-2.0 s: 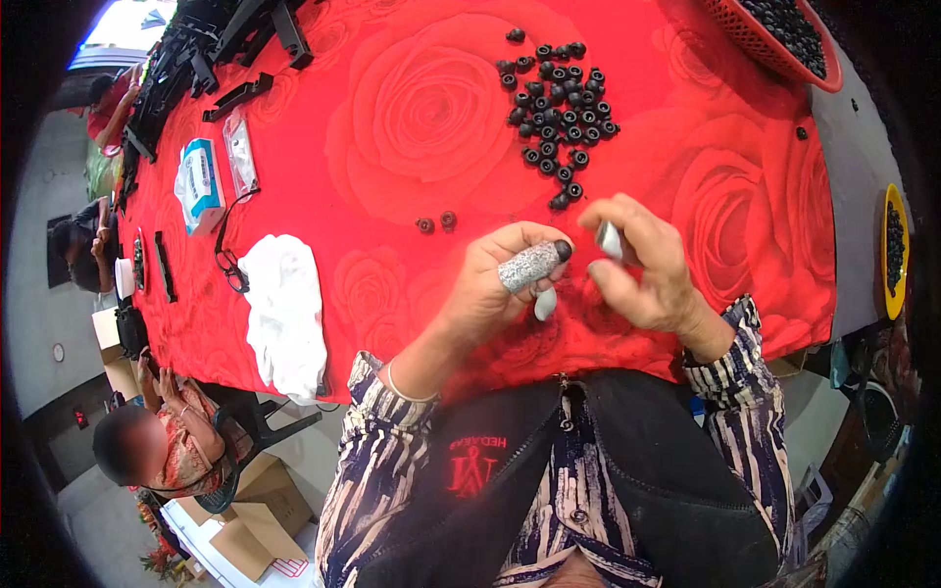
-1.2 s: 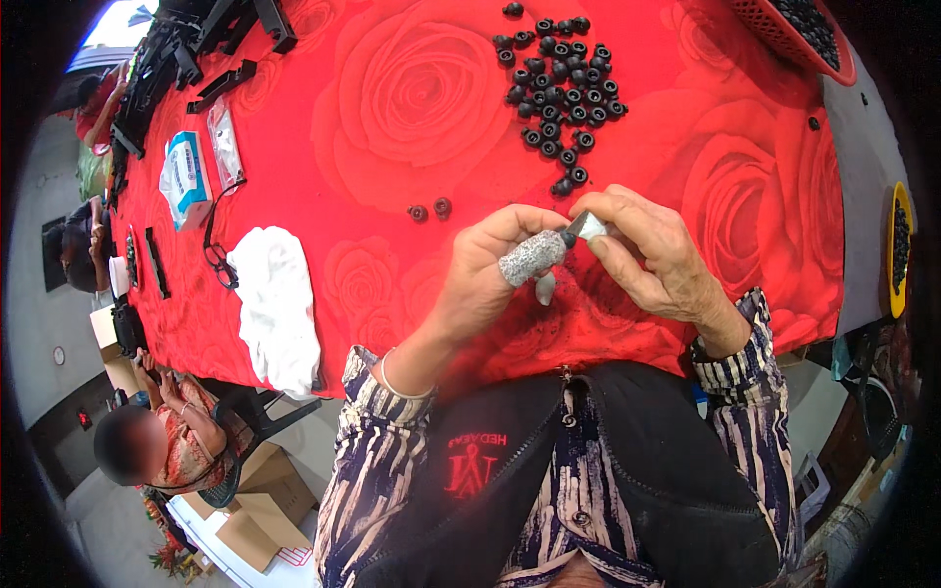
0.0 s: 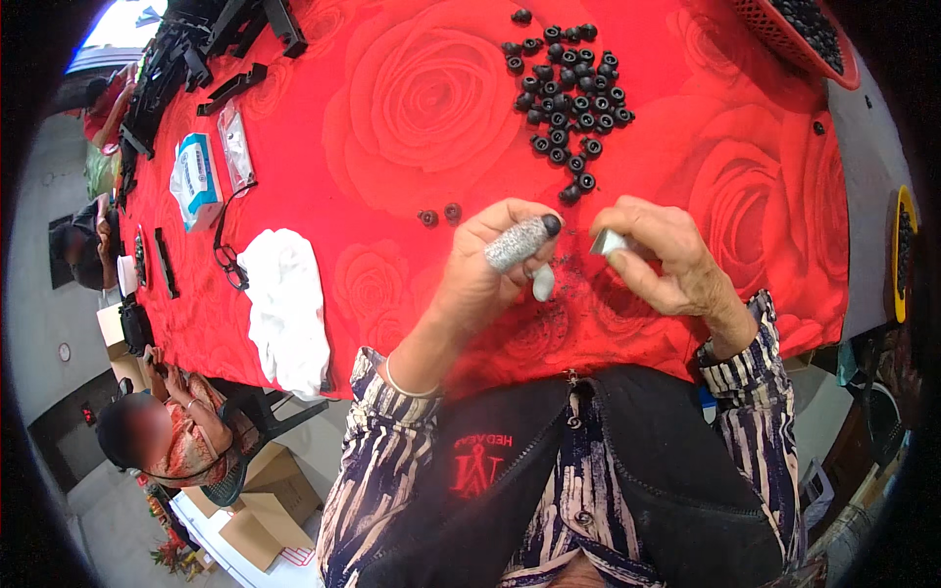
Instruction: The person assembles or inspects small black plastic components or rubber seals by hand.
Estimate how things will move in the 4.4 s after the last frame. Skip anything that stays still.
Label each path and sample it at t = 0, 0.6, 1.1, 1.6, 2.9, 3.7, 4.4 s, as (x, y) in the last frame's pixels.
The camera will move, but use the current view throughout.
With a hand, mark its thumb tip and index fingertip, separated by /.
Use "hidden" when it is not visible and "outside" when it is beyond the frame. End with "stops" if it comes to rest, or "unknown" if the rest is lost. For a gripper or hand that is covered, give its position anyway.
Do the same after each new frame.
small knife with white-wrapped handle: (609, 243) (599, 289) (626, 262) (599, 234) (598, 236) (598, 235) (627, 247)
small round black plastic part: (551, 225) (578, 251) (569, 242) (576, 245) hidden (576, 248) (566, 237)
left hand: (531, 223)/(546, 215) (565, 243)/(582, 238) (544, 246)/(559, 227) (552, 251)/(567, 232) unknown
right hand: (615, 260)/(600, 230) (595, 275)/(589, 243) (599, 260)/(601, 233) (602, 247)/(596, 216) (601, 251)/(595, 221) (600, 249)/(598, 220) (603, 261)/(602, 217)

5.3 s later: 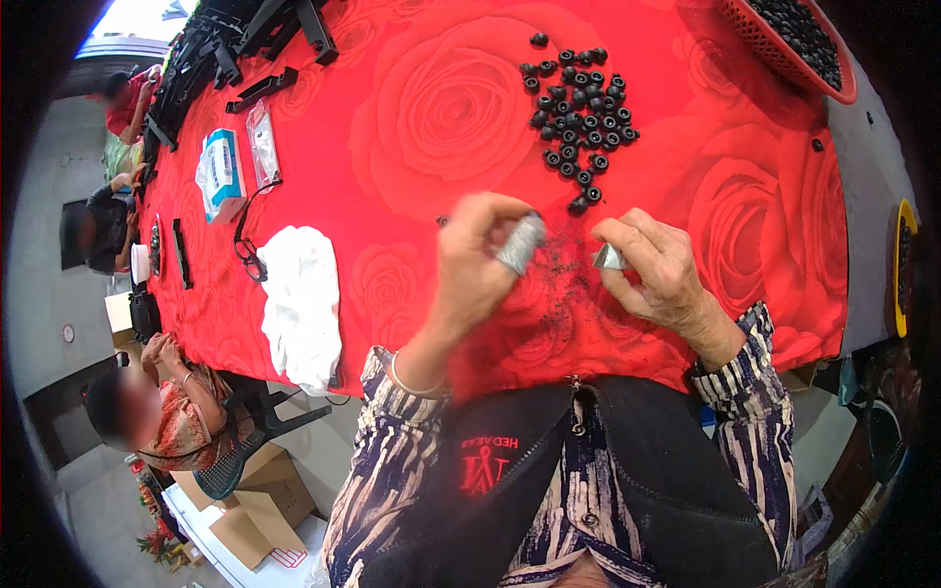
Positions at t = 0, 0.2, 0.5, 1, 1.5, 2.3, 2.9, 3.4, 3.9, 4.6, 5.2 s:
small knife with white-wrapped handle: (609, 257) (612, 245) (616, 228) (624, 228) (630, 251) (610, 237) (604, 240) (602, 241) (601, 243) (608, 234) (605, 236)
small round black plastic part: (535, 218) (518, 214) (493, 208) (452, 200) stops
small round black plastic part: (578, 206) (578, 206) (578, 206) (580, 229) (573, 242) (574, 248) (580, 251) stops
left hand: (533, 231)/(522, 218) (465, 198)/(454, 190) (545, 203)/(530, 189) (568, 238)/(577, 220) (556, 246)/(573, 229) (566, 262)/(571, 233) (568, 261)/(577, 237) (568, 258)/(577, 237) (566, 257)/(579, 241) (562, 248)/(576, 231) (565, 251)/(578, 234)
right hand: (609, 260)/(604, 231) (616, 244)/(608, 218) (619, 230)/(615, 203) (614, 236)/(612, 209) (607, 263)/(603, 236) (608, 257)/(598, 219) (601, 261)/(594, 224) (601, 261)/(593, 227) (601, 263)/(594, 233) (604, 252)/(601, 211) (603, 255)/(598, 220)

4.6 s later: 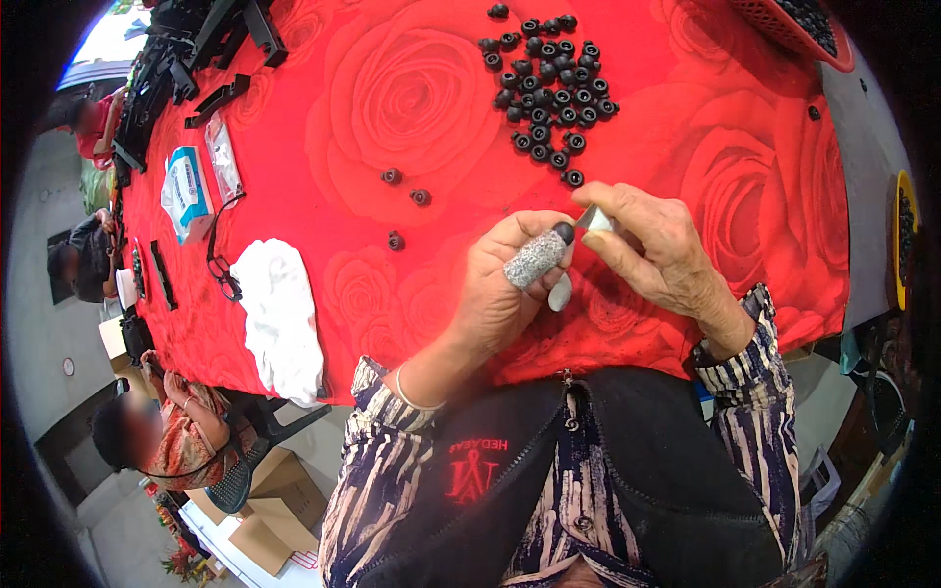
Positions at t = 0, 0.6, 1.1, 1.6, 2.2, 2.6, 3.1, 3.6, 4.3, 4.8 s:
small knife with white-wrapped handle: (595, 220) (593, 223) (593, 228) (615, 229) (590, 279) (608, 267) (609, 283) (609, 316) (592, 238) (588, 235)
small round black plastic part: (563, 232) (568, 236) (566, 236) (563, 235) (563, 236) (580, 261) (581, 260) (579, 260) (567, 252) (568, 250)
left hand: (546, 240)/(560, 219) (548, 243)/(562, 221) (550, 241)/(561, 220) (546, 241)/(559, 220) (546, 232)/(569, 224) (558, 255)/(578, 246) (558, 257)/(574, 245) (552, 257)/(573, 247) (548, 250)/(563, 240) (546, 251)/(559, 235)
right hand: (593, 240)/(586, 195) (591, 244)/(584, 206) (591, 249)/(584, 213) (595, 253)/(590, 214) (590, 274)/(575, 233) (595, 275)/(581, 239) (595, 283)/(579, 246) (603, 292)/(593, 258) (596, 255)/(585, 221) (594, 255)/(584, 223)

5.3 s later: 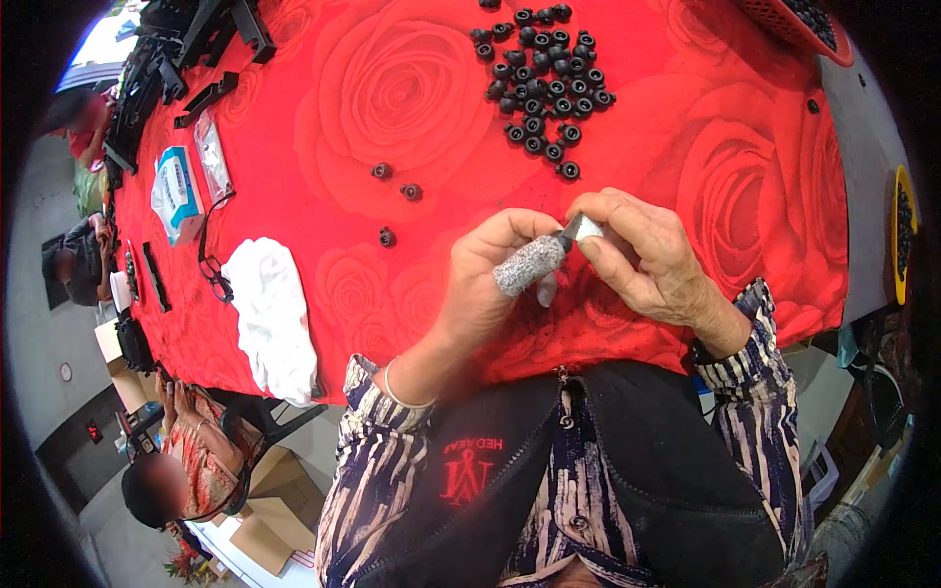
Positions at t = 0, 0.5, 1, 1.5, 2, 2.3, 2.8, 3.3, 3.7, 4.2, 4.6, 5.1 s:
small knife with white-wrapped handle: (582, 228) (581, 232) (584, 225) (584, 223) (585, 222) (586, 219) (583, 221) (592, 211) (591, 217) (594, 216) (595, 217) (603, 213)
small round black plastic part: (563, 241) (560, 238) (561, 235) (565, 236) (566, 231) (563, 229) (563, 229) (564, 223) (564, 223) (566, 221) stops
left hand: (542, 244)/(554, 227) (543, 243)/(554, 227) (543, 240)/(554, 226) (546, 244)/(557, 227) (553, 242)/(558, 222) (552, 243)/(554, 222) (552, 242)/(554, 220) (553, 238)/(554, 215) (555, 237)/(557, 213) (557, 237)/(558, 213) stops
right hand: (589, 248)/(579, 216) (587, 249)/(580, 218) (587, 243)/(580, 211) (590, 241)/(583, 210) (587, 239)/(583, 208) (589, 236)/(585, 205) (590, 236)/(584, 209) (597, 225)/(595, 197) (592, 236)/(591, 203) (595, 232)/(594, 202) stops

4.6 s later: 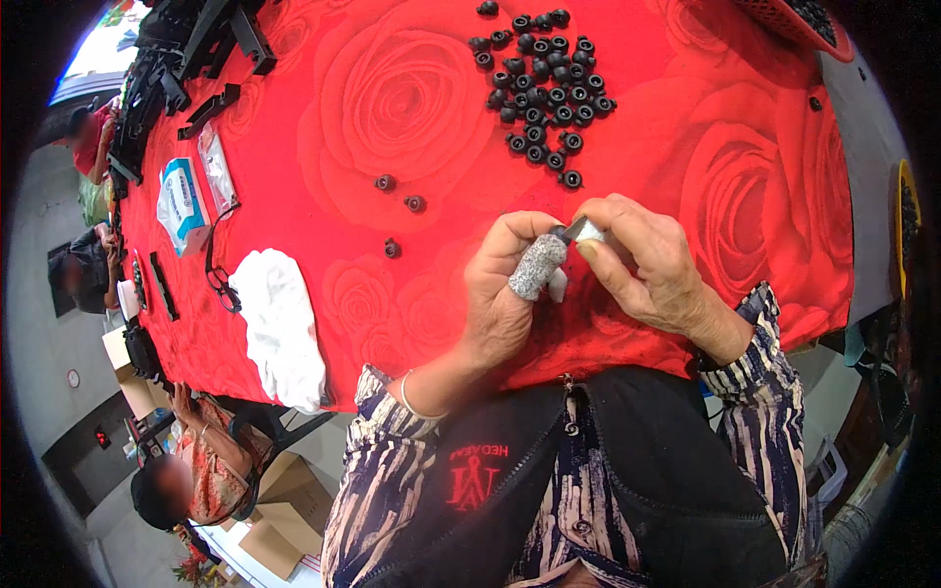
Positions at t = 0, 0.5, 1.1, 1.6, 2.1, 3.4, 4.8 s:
small knife with white-wrapped handle: (585, 231) (593, 227) (600, 286) (631, 269) (626, 279) (624, 256) (587, 233)
small round black plastic part: (559, 235) (563, 234) (575, 251) (572, 241) (586, 265) (558, 235) (570, 246)
left hand: (549, 251)/(551, 227) (551, 247)/(555, 223) (561, 250)/(575, 239) (560, 255)/(564, 228) (561, 258)/(564, 232) (539, 238)/(556, 221) (552, 247)/(568, 232)
right hand: (589, 246)/(587, 216) (591, 248)/(589, 218) (591, 275)/(583, 244) (591, 254)/(598, 238) (585, 281)/(589, 242) (595, 264)/(595, 225) (596, 247)/(583, 222)

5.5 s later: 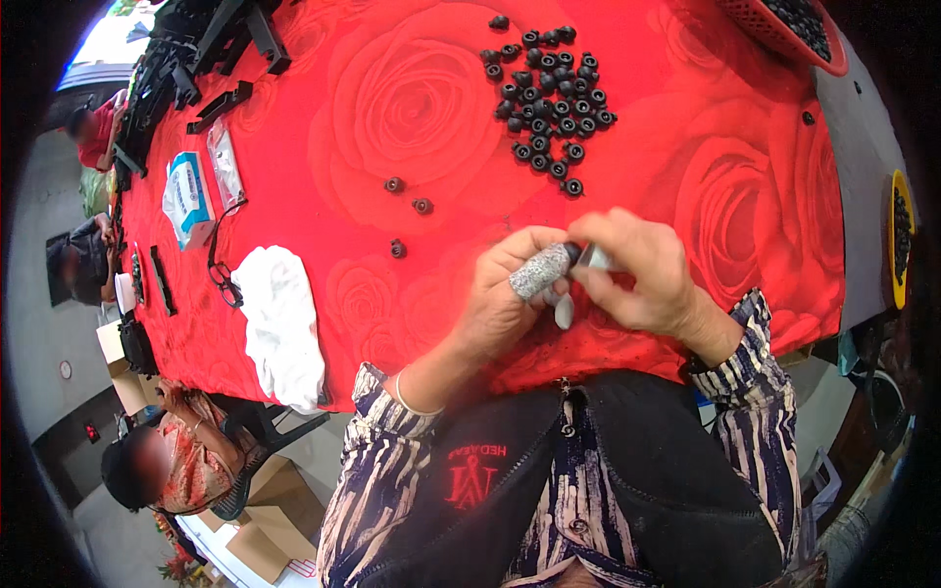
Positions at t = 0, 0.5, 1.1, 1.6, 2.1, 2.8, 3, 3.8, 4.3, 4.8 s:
small knife with white-wrapped handle: (594, 259) (590, 274) (587, 188) (567, 251) (550, 230) (592, 272) (587, 217) (566, 226) stops
small round black plastic part: (572, 253) (528, 222) (473, 213) (430, 208) stops
small round black plastic part: (572, 187) (572, 187) (573, 186) (545, 244) (542, 249) (538, 256) (528, 244) (534, 244) stops
left hand: (549, 252)/(565, 239) (515, 231)/(526, 219) (438, 191)/(426, 186) (533, 231)/(539, 217) (518, 232)/(526, 226) (522, 245)/(543, 222) (517, 240)/(532, 215) (531, 254)/(540, 222) stops
right hand: (587, 269)/(582, 230) (590, 267)/(580, 230) (576, 194)/(587, 168) (553, 250)/(543, 224) (535, 247)/(521, 219) (555, 249)/(554, 234) (569, 236)/(566, 200) (565, 244)/(556, 215) stops

